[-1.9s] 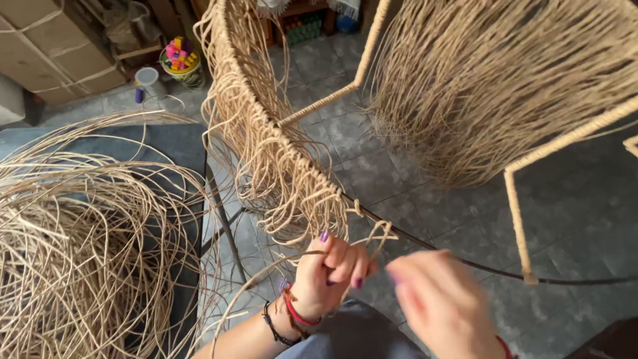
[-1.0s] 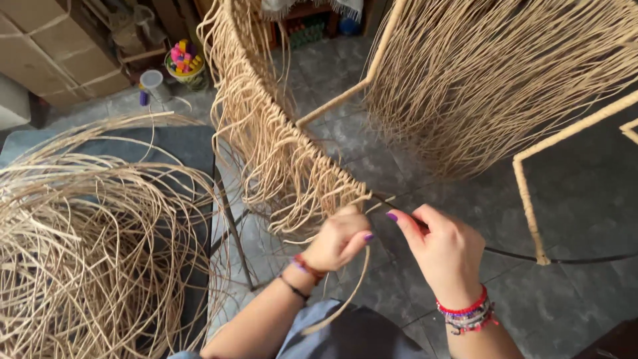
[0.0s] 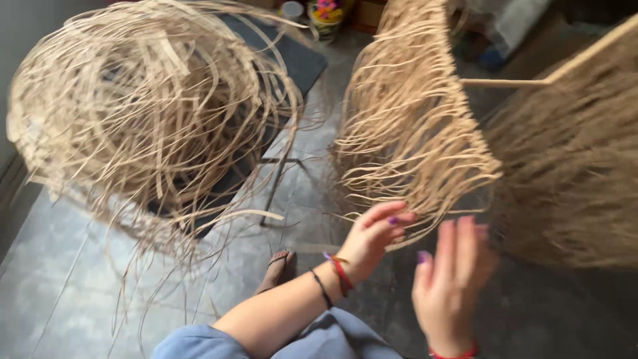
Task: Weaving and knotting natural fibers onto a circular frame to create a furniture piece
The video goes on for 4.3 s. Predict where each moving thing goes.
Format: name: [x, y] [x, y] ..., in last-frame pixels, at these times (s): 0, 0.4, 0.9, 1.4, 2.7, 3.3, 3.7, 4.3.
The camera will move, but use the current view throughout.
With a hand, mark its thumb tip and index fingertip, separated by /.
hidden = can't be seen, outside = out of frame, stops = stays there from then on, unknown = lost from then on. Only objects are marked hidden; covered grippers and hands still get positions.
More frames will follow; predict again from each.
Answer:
tan fiber strand: hidden hidden hidden hidden [168, 133] [233, 146] [202, 138] [224, 134]
left hand: [397, 221]/[404, 205] [270, 193]/[279, 181] [135, 142]/[151, 128] [115, 122]/[117, 113] [152, 119]/[175, 121] [210, 122]/[227, 128] [149, 82]/[157, 85] [221, 148]/[243, 157]
right hand: [424, 256]/[448, 226] [302, 253]/[292, 221] [173, 167]/[158, 133] [143, 137]/[133, 105] [197, 172]/[199, 186] [246, 199]/[262, 156] [251, 186]/[254, 191] [252, 185]/[251, 185]

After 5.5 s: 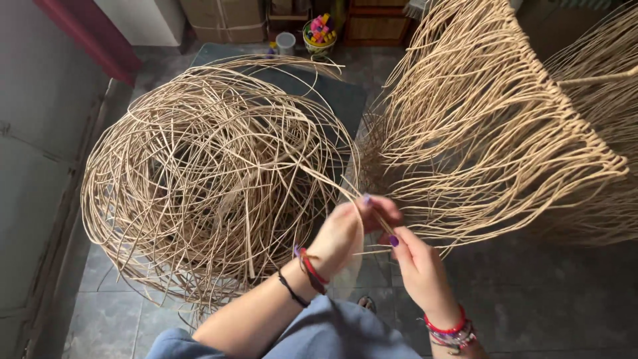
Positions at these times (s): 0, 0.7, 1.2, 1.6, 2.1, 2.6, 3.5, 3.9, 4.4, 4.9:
tan fiber strand: [371, 211] [366, 213] [373, 219] [384, 235] [450, 273] [554, 330] [579, 347] outside outside [568, 296]
left hand: [367, 198]/[393, 212] [345, 182]/[370, 191] [361, 203]/[385, 196] [384, 223]/[409, 220] [426, 236]/[433, 262] [473, 306]/[486, 300] [528, 341]/[526, 335] outside/[585, 357] outside/[582, 346] [526, 279]/[513, 276]
right hand: [396, 241]/[388, 242] [400, 236]/[386, 237] [390, 242]/[386, 259] [402, 265]/[385, 262] [498, 321]/[486, 316] outside outside outside outside [627, 342]/[610, 334]

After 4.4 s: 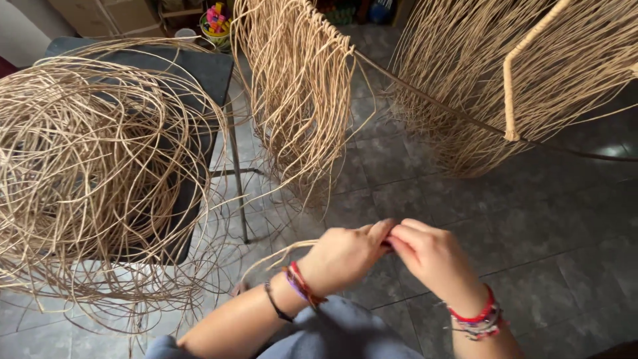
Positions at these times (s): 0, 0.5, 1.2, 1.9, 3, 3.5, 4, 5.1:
circular metal frame with fiber fringe: [337, 38] [337, 38] [337, 38] [337, 38] [337, 38] [337, 38] [337, 38] [320, 75]
tan fiber strand: [384, 241] [378, 188] [401, 133] [392, 76] [408, 122] [404, 129] [385, 124] [404, 122]
left hand: [391, 250]/[389, 227] [335, 180]/[329, 182] [363, 116]/[380, 103] [369, 127]/[392, 104] [417, 108]/[410, 126] [409, 89]/[414, 81] [386, 148]/[388, 139] [401, 138]/[391, 168]
right hand: [392, 239]/[390, 244] [434, 217]/[420, 214] [465, 155]/[452, 143] [435, 97]/[431, 95] [397, 176]/[402, 173] [420, 147]/[412, 142] [404, 165]/[396, 166] [428, 146]/[422, 141]

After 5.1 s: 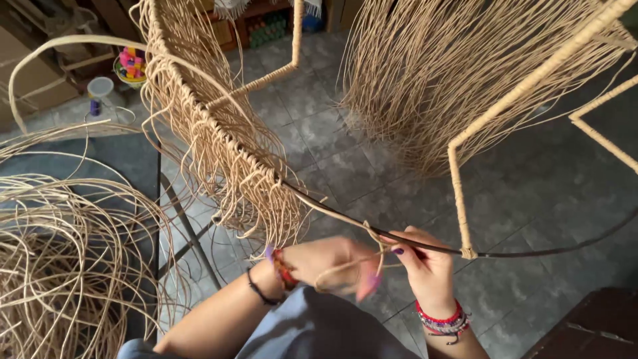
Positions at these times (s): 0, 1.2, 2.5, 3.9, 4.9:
circular metal frame with fiber fringe: [259, 167] [253, 154] stops
tan fiber strand: [364, 227] [361, 237] [350, 224] [272, 204] [312, 234]
left hand: [366, 277]/[361, 295] [362, 282]/[367, 300] [335, 268]/[328, 251] [179, 159]/[220, 182] [236, 265]/[288, 263]
right hand: [394, 243]/[386, 234] [393, 246]/[386, 241] [383, 251]/[372, 245] [306, 244]/[294, 253] [312, 254]/[313, 259]

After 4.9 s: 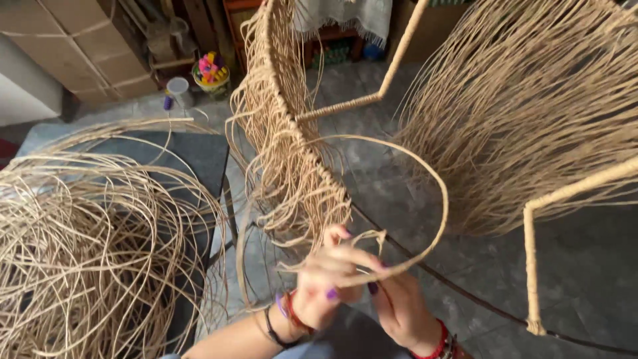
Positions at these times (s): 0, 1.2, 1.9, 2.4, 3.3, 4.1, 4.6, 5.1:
circular metal frame with fiber fringe: [329, 179] [329, 179] [376, 183] [387, 191] [429, 203] [466, 202] [475, 195] [470, 209]
tan fiber strand: [384, 264] [428, 251] [419, 272] [415, 230] [449, 274] [449, 274] [449, 274] [464, 264]
left hand: [328, 284]/[363, 290] [352, 249]/[352, 255] [400, 249]/[416, 222] [431, 249]/[447, 222] [428, 208]/[412, 193] [481, 209]/[471, 202] [494, 201]/[485, 197] [483, 252]/[496, 238]
right hand: [373, 283]/[370, 287] [425, 227]/[417, 210] [436, 283]/[427, 281] [427, 230]/[428, 221] [465, 229]/[474, 226] [505, 216]/[512, 213] [515, 207]/[522, 206] [526, 218]/[530, 213]

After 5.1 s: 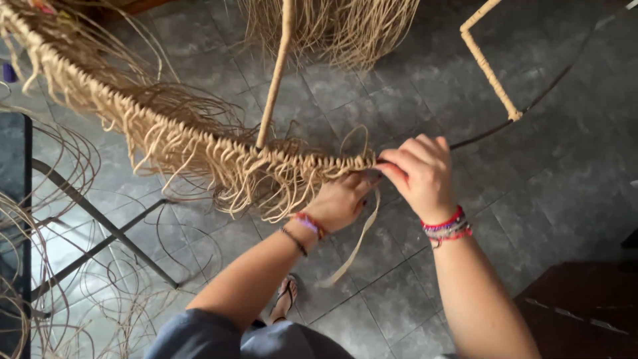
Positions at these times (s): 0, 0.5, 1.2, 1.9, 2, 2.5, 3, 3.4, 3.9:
circular metal frame with fiber fringe: [324, 162] [330, 190] [304, 223] [294, 218] [293, 216] [275, 202] [240, 185] [231, 131] [231, 131]
tan fiber strand: [375, 204] [368, 175] hidden hidden hidden hidden hidden hidden hidden
left hand: [364, 202]/[375, 183] [390, 176]/[380, 143] [339, 249]/[340, 229] [323, 250]/[308, 241] [321, 257]/[312, 234] [302, 246]/[286, 229] [230, 269]/[221, 236] [151, 299]/[142, 267] outside
right hand: [375, 164]/[381, 157] [391, 190]/[395, 180] [359, 238]/[365, 232] [336, 245]/[345, 243] [334, 243]/[342, 243] [323, 250]/[319, 243] [268, 282]/[268, 244] [164, 346]/[157, 304] outside

